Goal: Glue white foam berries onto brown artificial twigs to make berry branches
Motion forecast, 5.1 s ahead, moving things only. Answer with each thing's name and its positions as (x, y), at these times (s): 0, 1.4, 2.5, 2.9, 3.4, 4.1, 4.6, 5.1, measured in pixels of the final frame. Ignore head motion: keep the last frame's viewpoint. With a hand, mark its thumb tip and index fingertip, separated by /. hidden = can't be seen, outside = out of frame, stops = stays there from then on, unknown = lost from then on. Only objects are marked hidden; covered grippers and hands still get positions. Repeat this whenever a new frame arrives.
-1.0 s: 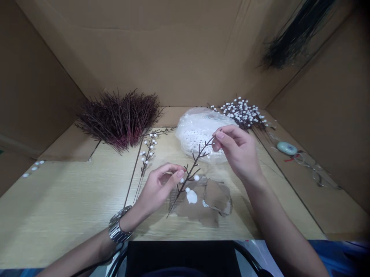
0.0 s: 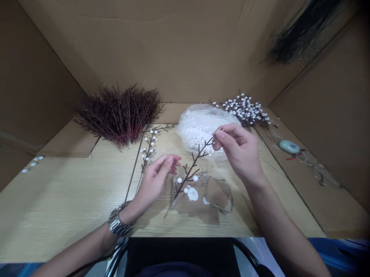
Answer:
brown artificial twig with white berries: (188, 174) (193, 177) (193, 176) (193, 176) (198, 183) (182, 175) (168, 165) (170, 163)
white foam berry: hidden hidden hidden hidden hidden hidden (205, 149) (185, 167)
left hand: (173, 158)/(181, 160) (195, 182)/(192, 181) (172, 155)/(171, 161) (170, 154)/(172, 162) (151, 144)/(164, 165) (183, 176)/(182, 180) (172, 165)/(169, 170) (175, 167)/(172, 170)
right hand: (216, 132)/(216, 136) (213, 133)/(214, 137) (220, 131)/(220, 138) (221, 131)/(221, 139) (218, 134)/(221, 142) (199, 128)/(204, 139) (201, 153)/(205, 146) (185, 171)/(182, 163)

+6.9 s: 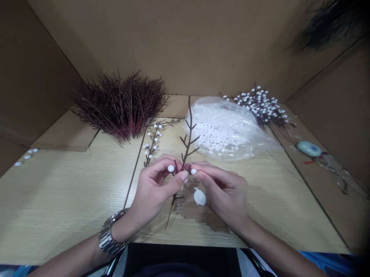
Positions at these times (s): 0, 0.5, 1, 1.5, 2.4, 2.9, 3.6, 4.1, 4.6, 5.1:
brown artificial twig with white berries: (183, 165) (181, 165) (189, 179) (190, 179) (191, 182) (191, 183) (190, 183) stops
white foam berry: (194, 172) (192, 169) (201, 183) (201, 181) (202, 185) (202, 184) stops
left hand: (188, 173)/(183, 177) (187, 169)/(181, 175) (195, 180)/(188, 186) (197, 179)/(188, 184) (197, 184)/(190, 188) (198, 184)/(192, 187) (197, 183)/(191, 188) (197, 181)/(191, 187) stops
right hand: (195, 175)/(192, 169) (192, 174)/(190, 165) (215, 143)/(210, 142) (212, 144)/(210, 143) (204, 174)/(200, 173) (203, 176)/(199, 174) stops

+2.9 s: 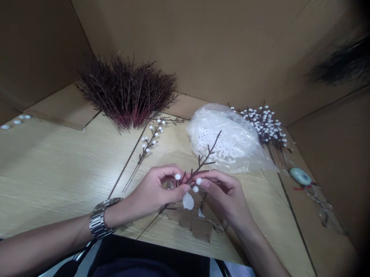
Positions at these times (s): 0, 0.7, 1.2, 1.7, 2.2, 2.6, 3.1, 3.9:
brown artificial twig with white berries: (185, 185) (183, 185) (183, 185) (182, 184) (182, 183) (175, 178) (189, 215) (184, 201)
white foam berry: (195, 189) (194, 188) (193, 188) (193, 187) (194, 187) (189, 176) hidden hidden
white foam berry: (199, 181) (197, 182) (196, 183) (195, 182) (196, 180) (191, 171) (200, 211) hidden
left hand: (192, 187)/(185, 189) (191, 186)/(183, 190) (191, 185)/(183, 189) (191, 182)/(184, 188) (191, 182)/(183, 187) (187, 173)/(183, 177) (198, 219)/(191, 214) (172, 161)/(187, 166)
right hand: (198, 181)/(194, 178) (195, 183)/(192, 180) (194, 183)/(192, 179) (194, 182)/(191, 178) (196, 182)/(192, 177) (211, 186)/(206, 181) (259, 152)/(235, 148) (257, 144)/(243, 156)

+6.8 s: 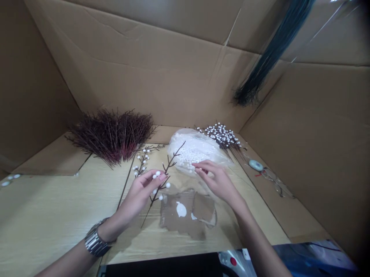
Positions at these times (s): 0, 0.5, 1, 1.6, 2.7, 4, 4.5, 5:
brown artificial twig with white berries: (161, 181) (159, 185) (161, 188) (161, 186) (162, 189) (162, 190) (162, 190) (160, 187)
white foam berry: hidden hidden hidden (177, 179) (171, 184) (169, 185) (169, 185) (168, 181)
left hand: (166, 176)/(168, 180) (165, 179)/(165, 183) (167, 182)/(167, 185) (166, 181)/(164, 187) (166, 186)/(163, 190) (166, 188)/(164, 191) (166, 186)/(164, 192) (164, 182)/(163, 188)
right hand: (197, 171)/(191, 168) (187, 161)/(188, 159) (191, 157)/(189, 159) (177, 179)/(176, 177) (172, 186)/(170, 181) (170, 187)/(169, 181) (170, 187)/(168, 182) (204, 182)/(205, 174)

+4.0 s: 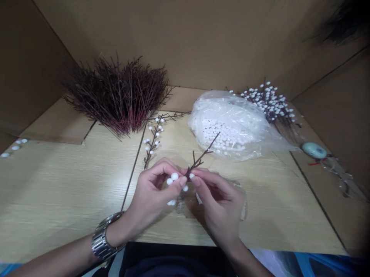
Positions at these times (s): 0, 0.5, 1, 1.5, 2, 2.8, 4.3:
brown artificial twig with white berries: (180, 181) (180, 181) (177, 174) (182, 186) (185, 189) (186, 187) (197, 202)
white foam berry: (192, 176) (192, 176) (189, 168) (196, 178) (198, 183) (199, 182) (202, 196)
left hand: (186, 178)/(183, 184) (186, 176)/(183, 184) (183, 168)/(180, 175) (193, 178)/(187, 186) (195, 183)/(189, 186) (195, 181)/(187, 188) (203, 197)/(194, 194)
right hand: (192, 179)/(192, 172) (192, 179)/(191, 173) (245, 175)/(245, 162) (235, 139)/(227, 138) (215, 131)/(216, 125) (230, 137)/(223, 137) (257, 162)/(251, 165)

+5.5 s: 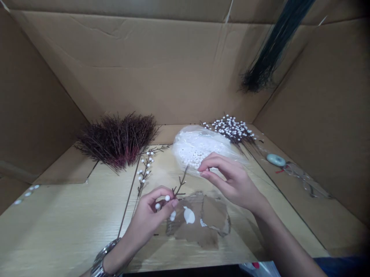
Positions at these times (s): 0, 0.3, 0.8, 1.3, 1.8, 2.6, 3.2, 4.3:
brown artificial twig with white berries: (169, 204) (167, 202) (167, 202) (167, 203) (168, 203) (167, 202) (164, 205) (195, 210)
white foam berry: hidden (197, 179) (182, 196) (181, 199) (179, 199) (180, 196) (178, 197) hidden
left hand: (178, 200)/(174, 205) (176, 197)/(170, 204) (174, 198)/(169, 204) (173, 201)/(169, 205) (174, 201)/(170, 204) (175, 196)/(170, 203) (176, 197)/(171, 205) (188, 234)/(182, 221)
right hand: (202, 174)/(199, 174) (196, 181)/(193, 176) (182, 201)/(178, 193) (182, 206)/(178, 197) (181, 204)/(176, 197) (188, 195)/(184, 179) (191, 156)/(192, 151) (208, 183)/(201, 183)

